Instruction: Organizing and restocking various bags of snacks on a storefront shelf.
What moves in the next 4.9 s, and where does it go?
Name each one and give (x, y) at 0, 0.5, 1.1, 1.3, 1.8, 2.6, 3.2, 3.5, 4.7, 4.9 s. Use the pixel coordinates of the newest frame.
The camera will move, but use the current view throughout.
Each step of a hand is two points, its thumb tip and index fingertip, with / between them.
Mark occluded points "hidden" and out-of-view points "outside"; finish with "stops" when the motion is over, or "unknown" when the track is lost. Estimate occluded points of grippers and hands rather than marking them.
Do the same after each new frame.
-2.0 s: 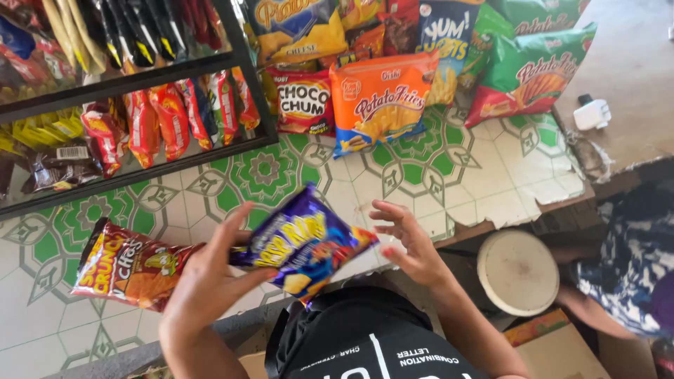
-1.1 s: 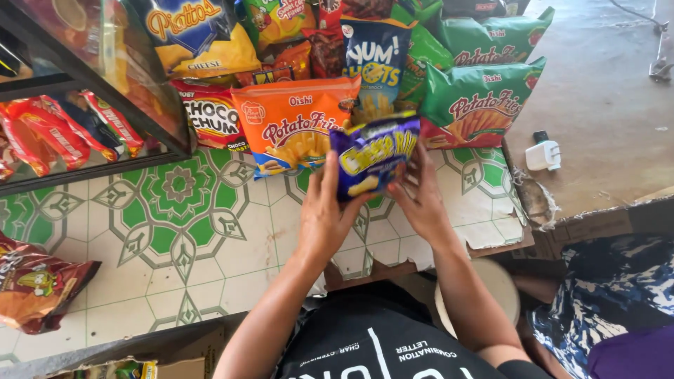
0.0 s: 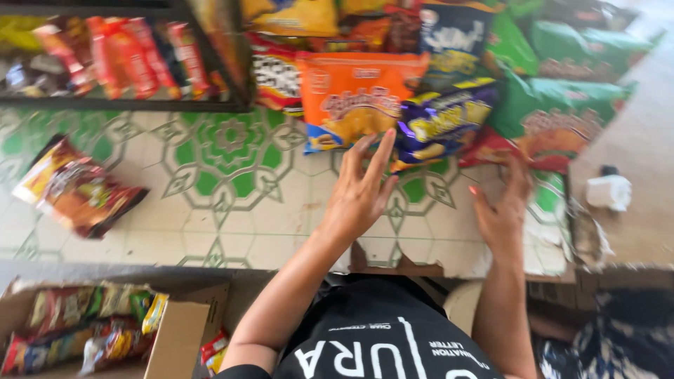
Super Crunch nachos bag: (79, 189) (79, 189) (59, 188) (110, 205) (277, 130) (243, 90) (258, 127) stops
left hand: (391, 178)/(388, 131) (32, 228)/outside (92, 211)/outside (143, 237)/(29, 216) (237, 178)/(197, 120) (260, 135)/(259, 94) (342, 206)/(338, 163) (380, 245)/(383, 206) outside/(106, 370) outside
right hand: (473, 190)/(513, 157) (449, 191)/(483, 167) (318, 225)/(329, 207) (271, 243)/(273, 224) (255, 169)/(280, 133) (320, 203)/(336, 177) (374, 221)/(382, 200) (415, 233)/(421, 214) (234, 354)/(229, 350) (221, 360)/(218, 357)

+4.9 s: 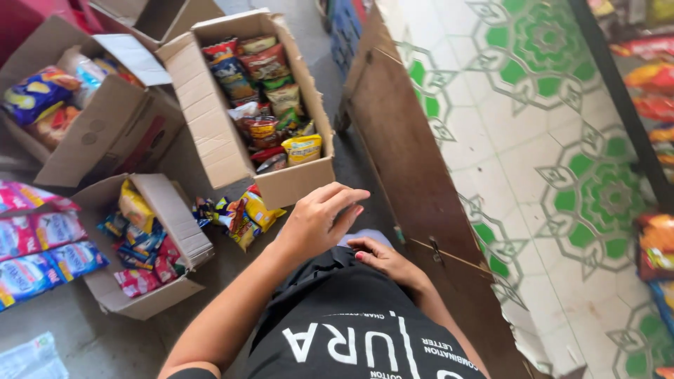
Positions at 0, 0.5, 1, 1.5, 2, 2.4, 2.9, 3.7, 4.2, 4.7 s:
Super Crunch nachos bag: (262, 130) (262, 130) (262, 130) (262, 130) (264, 114) (288, 159) (292, 250) (325, 260) (434, 309) outside
white Yum Shots bag: (244, 113) (244, 113) (244, 113) (244, 113) (239, 97) (282, 134) (250, 238) (321, 222) (409, 284) (452, 373)
yellow Tempura bag: (302, 149) (302, 149) (302, 149) (302, 149) (302, 149) (302, 149) (302, 149) (299, 135) (296, 23) (517, 72)
left hand: (358, 209)/(364, 196) (306, 202)/(303, 181) (294, 148)/(285, 121) (256, 121)/(254, 89) (250, 102)/(261, 100) (273, 153)/(265, 137) (295, 156)/(290, 155) (282, 144)/(278, 129) (266, 31)/(254, 9) (460, 31)/(469, 31)
right hand: (358, 255)/(346, 245) (382, 185)/(383, 162) (474, 132)/(486, 119) (349, 170)/(350, 160) (320, 189)/(321, 180) (280, 183)/(304, 135) (294, 231)/(278, 219) (341, 232)/(335, 233) (413, 286)/(389, 281) (443, 354)/(419, 335)

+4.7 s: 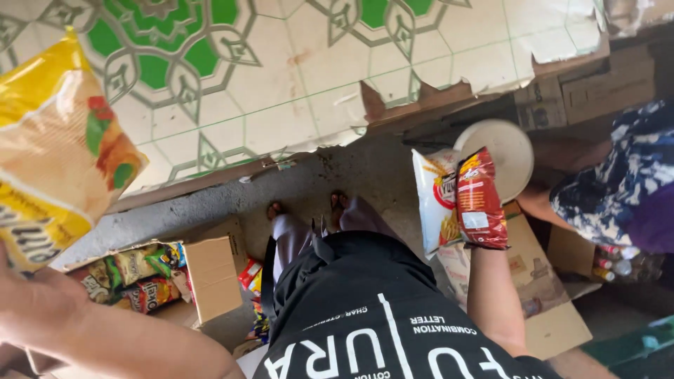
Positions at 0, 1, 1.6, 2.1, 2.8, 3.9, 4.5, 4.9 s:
Super Crunch nachos bag: (480, 200) (552, 287) (570, 200) (476, 130) (447, 113) (455, 121) (452, 120) (450, 138)
white Yum Shots bag: (437, 200) (505, 230) (514, 132) (430, 93) (436, 84) (442, 79) (455, 49) (443, 74)
yellow Tempura bag: (58, 158) (195, 1) (162, 13) (180, 65) outside outside outside outside
left hand: outside (155, 14)/outside (122, 33)/(10, 5) (183, 83)/(90, 68) outside outside (469, 64)/(452, 28) (424, 94)/(411, 60)
right hand: (413, 215)/(395, 224) (440, 205)/(413, 206) (468, 176)/(436, 169) (526, 96)/(479, 84) (518, 67)/(455, 63) (530, 73)/(465, 69) (515, 82)/(462, 78) (508, 96)/(457, 82)

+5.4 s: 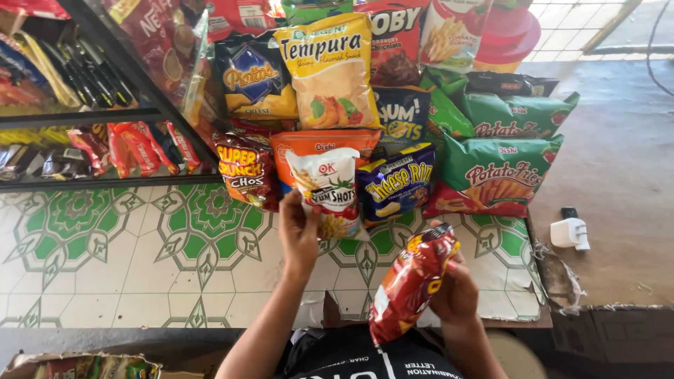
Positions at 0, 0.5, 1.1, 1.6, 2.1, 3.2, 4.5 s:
Super Crunch nachos bag: (413, 284) (410, 277) (324, 277) (267, 190) (262, 203) stops
left hand: (314, 208)/(302, 192) (345, 264)/(321, 228) (322, 303)/(296, 247) (259, 191)/(230, 178) (319, 197)/(298, 169) (343, 286)/(336, 234) (151, 373)/(118, 355)
right hand: (449, 264)/(431, 226) (443, 263)/(430, 227) (355, 318)/(361, 256) (362, 264)/(366, 225) (372, 263)/(376, 226) (373, 255)/(382, 216) (183, 363)/(167, 353)

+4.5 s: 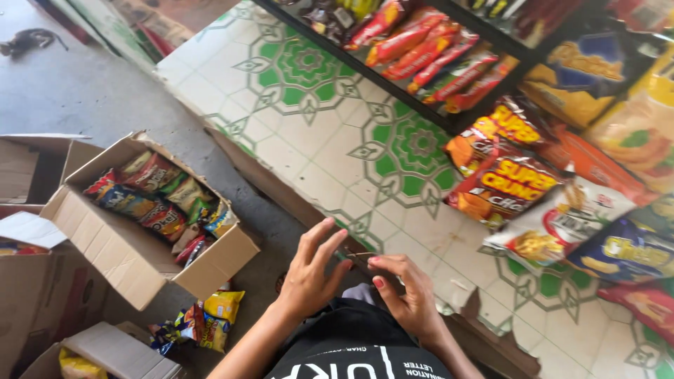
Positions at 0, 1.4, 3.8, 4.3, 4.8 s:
red-brown Chicharron bag: (154, 173) (154, 173) (95, 197) (155, 234) (310, 328)
pale yellow Crackling bag: (136, 163) (136, 163) (120, 182) hidden hidden
blue Yum Shots bag: (126, 201) (126, 201) (146, 230) hidden hidden
left hand: (348, 264)/(344, 233) (122, 255)/(72, 245) (120, 231)/(104, 223) unknown
right hand: (378, 277)/(377, 261) (253, 178)/(256, 159) (213, 155)/(211, 138) (317, 268)/(317, 260) (350, 354)/(392, 341)

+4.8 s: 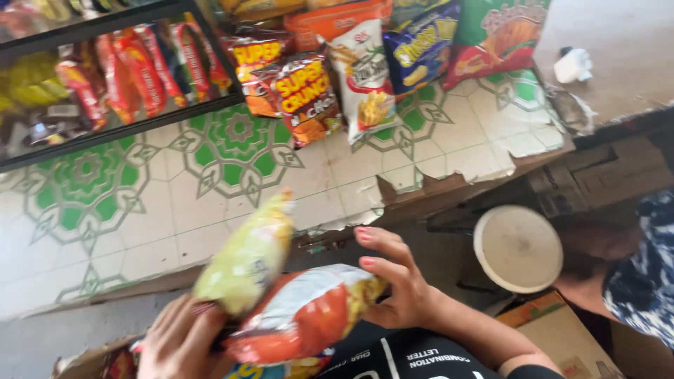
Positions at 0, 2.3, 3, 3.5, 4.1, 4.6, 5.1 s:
red-brown Chicharron bag: (305, 313) (463, 91) stops
pale yellow Crackling bag: hidden hidden (620, 92) (535, 73) stops
red Yum Shots bag: hidden hidden (363, 174) (343, 181) (381, 112) (345, 143) (377, 114)
blue Yum Shots bag: hidden hidden (410, 220) (385, 230) (458, 161) (417, 181) (400, 163)
right hand: (352, 300)/(363, 261) (465, 130)/(522, 82) (609, 110)/(622, 93) (548, 91)/(585, 64) (444, 212)/(438, 126) (412, 196)/(412, 144) (418, 177)/(407, 142)

